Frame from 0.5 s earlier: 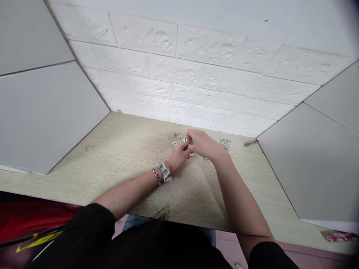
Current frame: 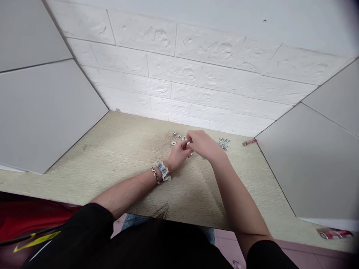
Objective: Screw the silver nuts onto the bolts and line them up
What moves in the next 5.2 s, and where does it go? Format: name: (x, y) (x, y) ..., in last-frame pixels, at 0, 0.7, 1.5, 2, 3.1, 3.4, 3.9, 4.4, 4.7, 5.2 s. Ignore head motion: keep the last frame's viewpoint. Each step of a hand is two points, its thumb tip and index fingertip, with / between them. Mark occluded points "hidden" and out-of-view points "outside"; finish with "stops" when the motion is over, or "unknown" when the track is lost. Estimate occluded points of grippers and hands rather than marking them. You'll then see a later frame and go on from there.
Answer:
silver bolt: (187, 146) (195, 152) hidden hidden (191, 147) (192, 148) (192, 147) hidden hidden hidden
silver nut: (175, 133) hidden hidden hidden (192, 147) hidden hidden hidden hidden hidden
silver washer: (188, 143) (195, 152) hidden hidden hidden hidden hidden hidden hidden hidden
left hand: (194, 149)/(191, 149) (198, 155)/(194, 161) (195, 159)/(198, 158) (195, 160)/(198, 158) (193, 151)/(193, 154) (195, 151)/(194, 155) (197, 148)/(192, 155) (198, 148)/(193, 156) (199, 150)/(194, 157) (197, 157)/(195, 163)
right hand: (194, 145)/(190, 144) (175, 130)/(172, 124) unknown

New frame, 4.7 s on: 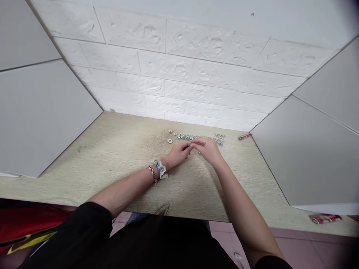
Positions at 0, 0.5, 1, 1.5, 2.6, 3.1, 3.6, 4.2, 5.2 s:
left hand: (194, 146)/(190, 154) (193, 153)/(192, 159) (190, 147)/(190, 153) (190, 143)/(190, 149) stops
right hand: (192, 145)/(188, 144) (191, 140)/(189, 137) (187, 144)/(188, 130) (193, 143)/(185, 140) (195, 140)/(188, 135) (193, 144)/(187, 141) (192, 145)/(190, 146) (193, 142)/(188, 139) (192, 145)/(187, 140)

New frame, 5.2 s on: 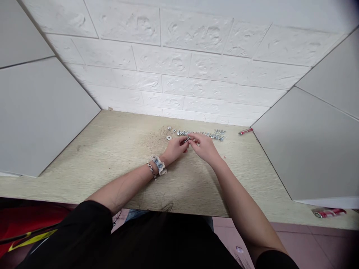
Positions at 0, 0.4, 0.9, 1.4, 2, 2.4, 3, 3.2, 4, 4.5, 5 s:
right hand: (191, 141)/(186, 137) (189, 141)/(189, 142) (191, 141)/(186, 138) (188, 141)/(192, 147) (190, 142)/(185, 141) (189, 137)/(192, 148) (189, 141)/(187, 142) (188, 141)/(190, 146) (189, 141)/(189, 142) (191, 141)/(189, 140) (189, 142)/(189, 145)

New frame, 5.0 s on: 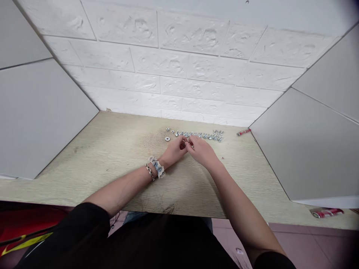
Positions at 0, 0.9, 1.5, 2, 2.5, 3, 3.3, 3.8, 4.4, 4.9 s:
right hand: (187, 143)/(187, 146) (189, 144)/(182, 141) (186, 139)/(190, 150) (190, 143)/(183, 140) (187, 139)/(189, 144) (190, 144)/(186, 142) (188, 142)/(186, 142) (190, 142)/(189, 142) (188, 141)/(191, 146) (188, 141)/(190, 147)

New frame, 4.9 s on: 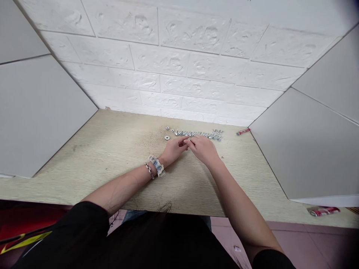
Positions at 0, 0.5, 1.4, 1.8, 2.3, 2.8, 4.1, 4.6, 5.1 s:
silver bolt: hidden (187, 141) (188, 141) (187, 140) (187, 140) (188, 141) (188, 141) (189, 142) (242, 123)
silver nut: hidden (188, 141) (188, 141) (188, 140) (188, 140) (188, 141) (188, 141) (188, 142) (240, 122)
left hand: (188, 145)/(191, 141) (188, 144)/(192, 139) (187, 146)/(192, 139) (188, 145)/(192, 142) (187, 145)/(192, 139) (187, 146)/(192, 139) (187, 145)/(192, 139) (187, 145)/(192, 139) (186, 141)/(188, 133)
right hand: (187, 140)/(190, 146) (189, 142)/(188, 144) (188, 143)/(187, 142) (187, 141)/(189, 144) (188, 142)/(187, 143) (189, 143)/(186, 141) (189, 143)/(187, 143) (188, 143)/(187, 144) (240, 124)/(239, 121)

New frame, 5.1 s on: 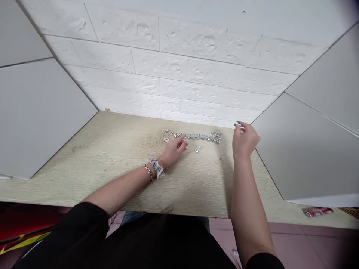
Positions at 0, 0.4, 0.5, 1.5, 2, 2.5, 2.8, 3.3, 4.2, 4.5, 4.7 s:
silver bolt: (239, 126) (242, 141) (240, 141) (227, 139) (224, 139) (220, 139) stops
silver nut: (237, 125) (241, 141) (240, 141) (226, 139) (224, 139) (220, 139) stops
silver washer: (236, 124) (232, 130) (232, 131) (225, 140) (223, 139) (219, 140) stops
left hand: (185, 143)/(187, 135) (185, 142)/(189, 138) (185, 142)/(189, 139) (186, 144)/(190, 143) stops
right hand: (237, 127)/(236, 124) (239, 143)/(238, 141) (238, 143)/(237, 141) (228, 140)/(227, 138) (225, 140)/(224, 137) (221, 140)/(218, 137) (221, 139)/(219, 137) (222, 139)/(219, 137) (224, 137)/(223, 138) (227, 133)/(225, 143) (225, 136)/(224, 144)

